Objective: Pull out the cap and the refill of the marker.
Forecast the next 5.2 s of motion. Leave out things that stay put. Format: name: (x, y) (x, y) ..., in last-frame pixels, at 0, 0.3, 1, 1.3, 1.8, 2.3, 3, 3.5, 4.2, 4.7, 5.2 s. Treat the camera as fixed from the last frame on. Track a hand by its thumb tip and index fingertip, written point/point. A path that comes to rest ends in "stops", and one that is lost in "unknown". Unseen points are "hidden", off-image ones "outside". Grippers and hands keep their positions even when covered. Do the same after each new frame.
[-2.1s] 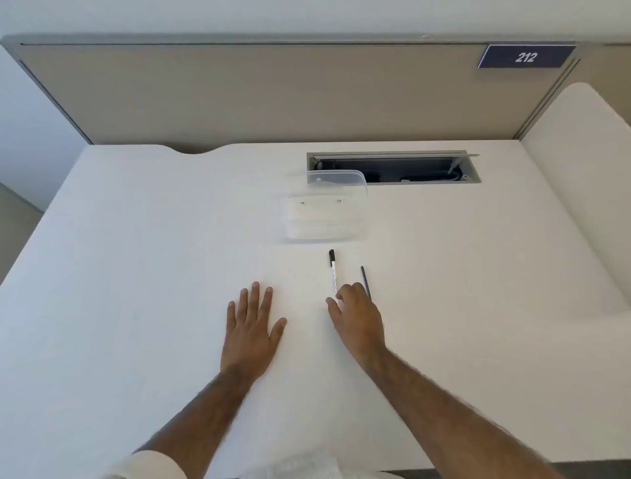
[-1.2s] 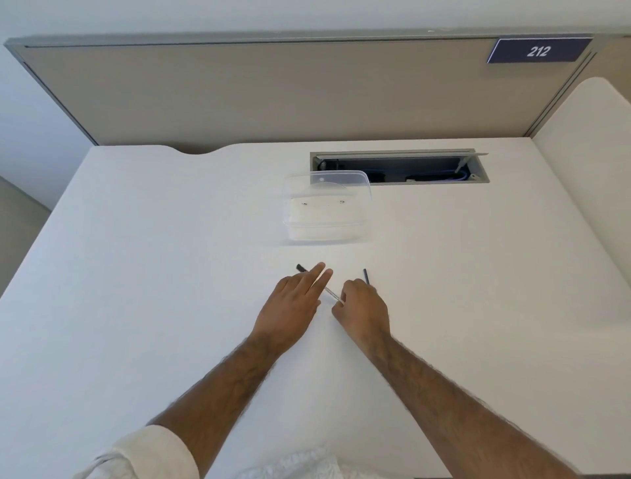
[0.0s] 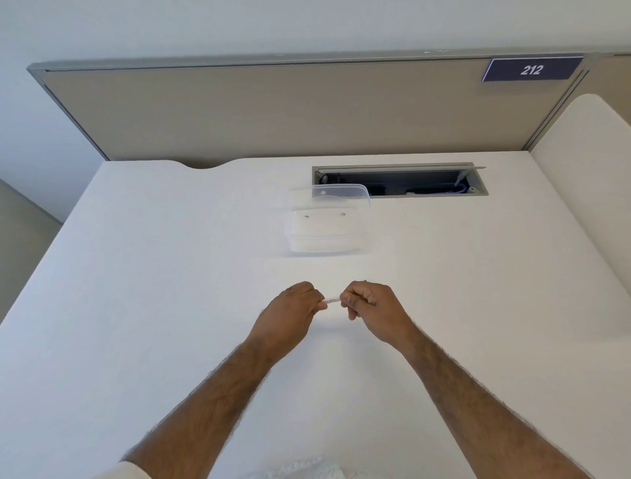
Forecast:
white marker with black tip cover: (325, 301) (328, 305) (324, 302) (321, 301) (322, 297) (320, 291) (318, 291) (316, 289) (318, 289) (328, 290) (325, 286)
left hand: (320, 299)/(316, 307) (315, 308)/(322, 316) (313, 302)/(317, 313) (321, 306)/(314, 306) (318, 299)/(313, 301) (314, 293)/(309, 297) (313, 291)/(308, 295) (313, 289)/(308, 294) (313, 289)/(308, 294) (322, 288)/(321, 296) (319, 286)/(320, 290)
right hand: (345, 295)/(345, 310) (345, 296)/(346, 310) (344, 296)/(345, 311) (343, 293)/(345, 311) (346, 289)/(348, 308) (344, 283)/(352, 303) (341, 292)/(345, 294) (341, 285)/(345, 289) (347, 287)/(343, 290) (347, 288)/(347, 290) (348, 282)/(344, 286)

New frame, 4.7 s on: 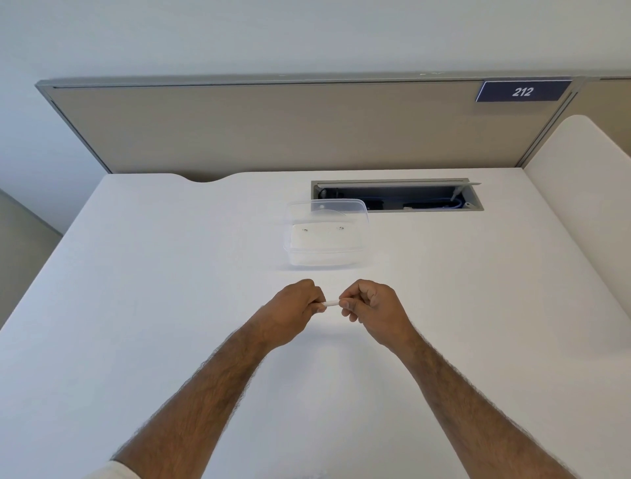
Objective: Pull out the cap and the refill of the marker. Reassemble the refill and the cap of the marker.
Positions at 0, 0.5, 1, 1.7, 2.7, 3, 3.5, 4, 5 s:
white marker with black tip cover: (326, 304) (323, 301) (320, 298) (313, 294) (307, 298) (308, 300) (311, 298) (307, 298) (299, 278)
short black end cap: hidden hidden (343, 295) (365, 292) (353, 307) (353, 308) (352, 308) hidden hidden
left hand: (320, 302)/(319, 310) (318, 300)/(318, 305) (311, 297)/(316, 302) (306, 294)/(305, 300) (302, 297)/(303, 301) (302, 299)/(303, 303) (304, 296)/(305, 301) (300, 298)/(303, 300) (302, 277)/(300, 282)
right hand: (346, 303)/(345, 305) (346, 297)/(343, 300) (350, 298)/(346, 298) (372, 298)/(368, 298) (355, 306)/(359, 310) (356, 305)/(360, 310) (354, 305)/(360, 312) (317, 290)/(315, 290) (315, 301)/(317, 303)

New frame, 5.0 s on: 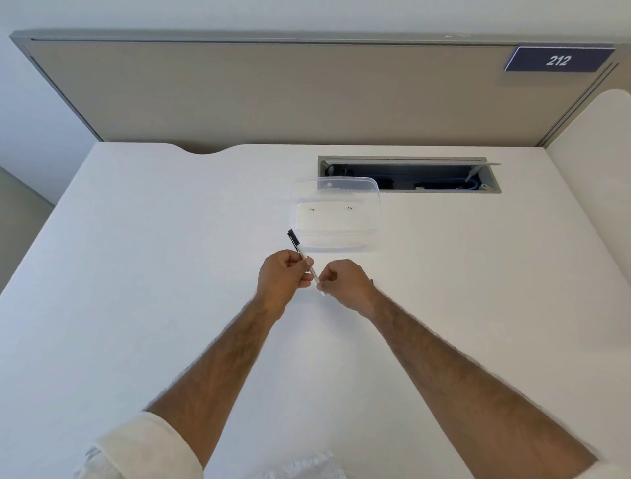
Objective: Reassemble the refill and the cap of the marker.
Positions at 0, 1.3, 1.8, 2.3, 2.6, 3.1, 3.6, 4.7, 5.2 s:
white marker with black tip cover: (307, 262) (318, 277) (299, 267) (294, 261) (286, 253) (282, 257) (288, 280) (305, 292) (303, 292)
dark blue refill: hidden hidden hidden (320, 289) (316, 290) (334, 288) (337, 290) (336, 284) (336, 284)
left hand: (310, 261)/(307, 266) (314, 280)/(318, 284) (298, 270)/(300, 268) (294, 261)/(296, 260) (286, 252)/(288, 253) (283, 257)/(284, 260) (289, 278)/(287, 283) (302, 296)/(296, 302) (278, 277)/(278, 278)
right hand: (323, 286)/(325, 289) (328, 294)/(325, 294) (324, 297)/(323, 299) (322, 294)/(321, 297) (322, 299)/(321, 300) (343, 300)/(340, 300) (345, 297)/(344, 298) (309, 303)/(311, 308) (340, 287)/(340, 290)

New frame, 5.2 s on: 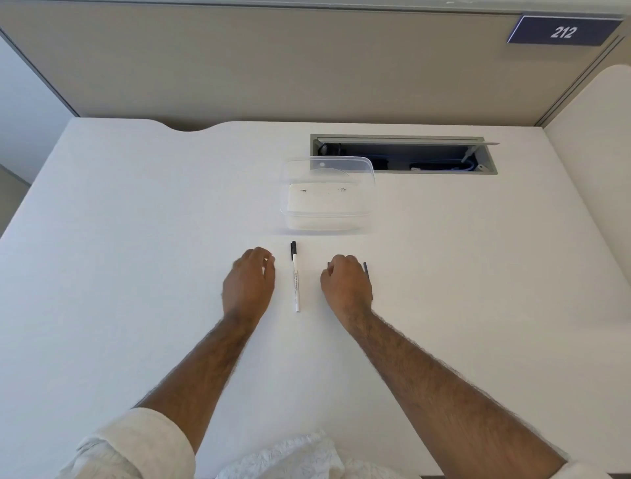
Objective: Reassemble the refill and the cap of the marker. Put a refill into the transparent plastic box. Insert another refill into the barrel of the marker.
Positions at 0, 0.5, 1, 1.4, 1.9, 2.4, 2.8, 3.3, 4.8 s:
white marker with black tip cover: (295, 277) (295, 277) (295, 277) (295, 277) (295, 277) (295, 277) (292, 278) (307, 271) (307, 260)
dark blue refill: (328, 268) (328, 268) (309, 199) (320, 188) (329, 184) stops
dark blue refill: (367, 272) (367, 272) (367, 272) (367, 272) (367, 272) (367, 272) (367, 272) hidden (357, 232)
left hand: (269, 261)/(269, 262) (264, 267)/(250, 244) (266, 267)/(250, 244) (266, 267)/(250, 243) (267, 268)/(250, 244) (268, 282)/(257, 260) (282, 287)/(289, 269) (296, 267)/(302, 267) (298, 264)/(297, 266)
right hand: (333, 270)/(333, 274) (337, 274)/(334, 276) (321, 201)/(323, 203) (334, 183)/(333, 183) (311, 231)/(315, 237) (294, 282)/(305, 281) (301, 281)/(306, 281) (348, 260)/(347, 266) (356, 236)/(361, 232)

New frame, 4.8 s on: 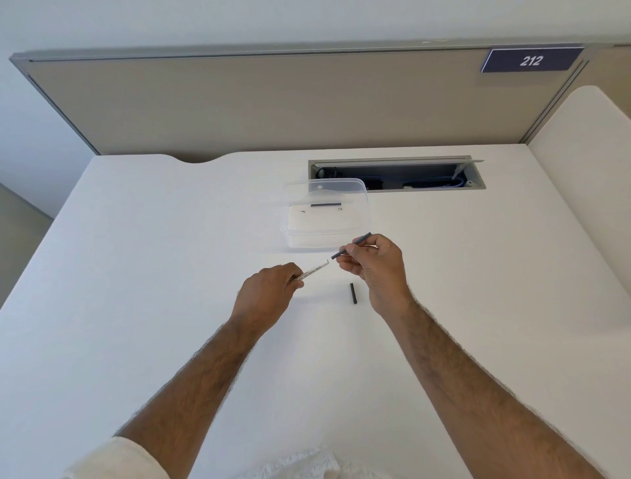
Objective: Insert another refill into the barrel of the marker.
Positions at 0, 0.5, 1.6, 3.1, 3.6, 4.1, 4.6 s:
white marker with black tip cover: (306, 274) (307, 273) (304, 265) (306, 254) stops
short black end cap: (353, 293) (353, 293) (353, 293) (344, 242) (345, 235) (343, 239) (341, 244)
left hand: (297, 278)/(296, 279) (299, 276)/(299, 279) (300, 268)/(297, 270) (300, 258)/(300, 260) stops
right hand: (349, 249)/(354, 245) (346, 251)/(349, 247) (354, 268)/(353, 272) (358, 243)/(354, 241) (358, 239)/(355, 235) (356, 246)/(353, 240) (355, 242)/(351, 243)

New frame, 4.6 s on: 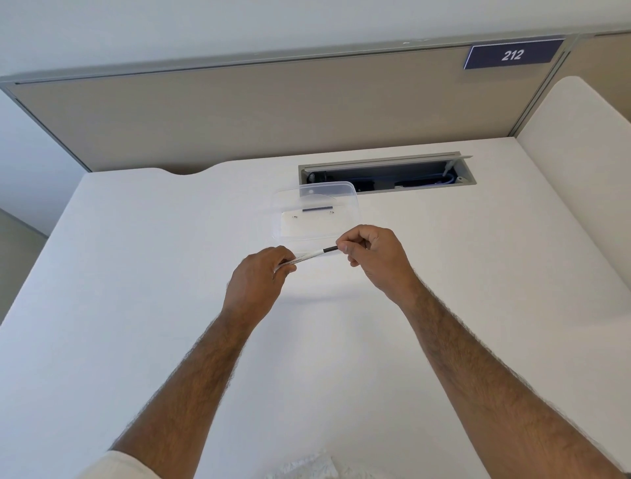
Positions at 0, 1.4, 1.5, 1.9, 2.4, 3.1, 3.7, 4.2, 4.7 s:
white marker with black tip cover: (298, 261) (310, 256) (310, 257) (308, 256) (308, 257) (306, 257) (310, 256) (308, 257) (315, 258)
left hand: (289, 264)/(291, 265) (304, 260)/(306, 267) (303, 258)/(303, 267) (305, 257)/(303, 268) (306, 260)/(303, 264) (304, 261)/(299, 266) (304, 257)/(302, 266) (304, 260)/(300, 264) (309, 260)/(307, 267)
right hand: (345, 246)/(341, 247) (346, 249)/(335, 247) (344, 249)/(334, 249) (342, 248)/(335, 253) (340, 248)/(336, 254) (340, 256)/(331, 252) (338, 251)/(334, 260) (334, 250)/(334, 265) (335, 246)/(337, 266)

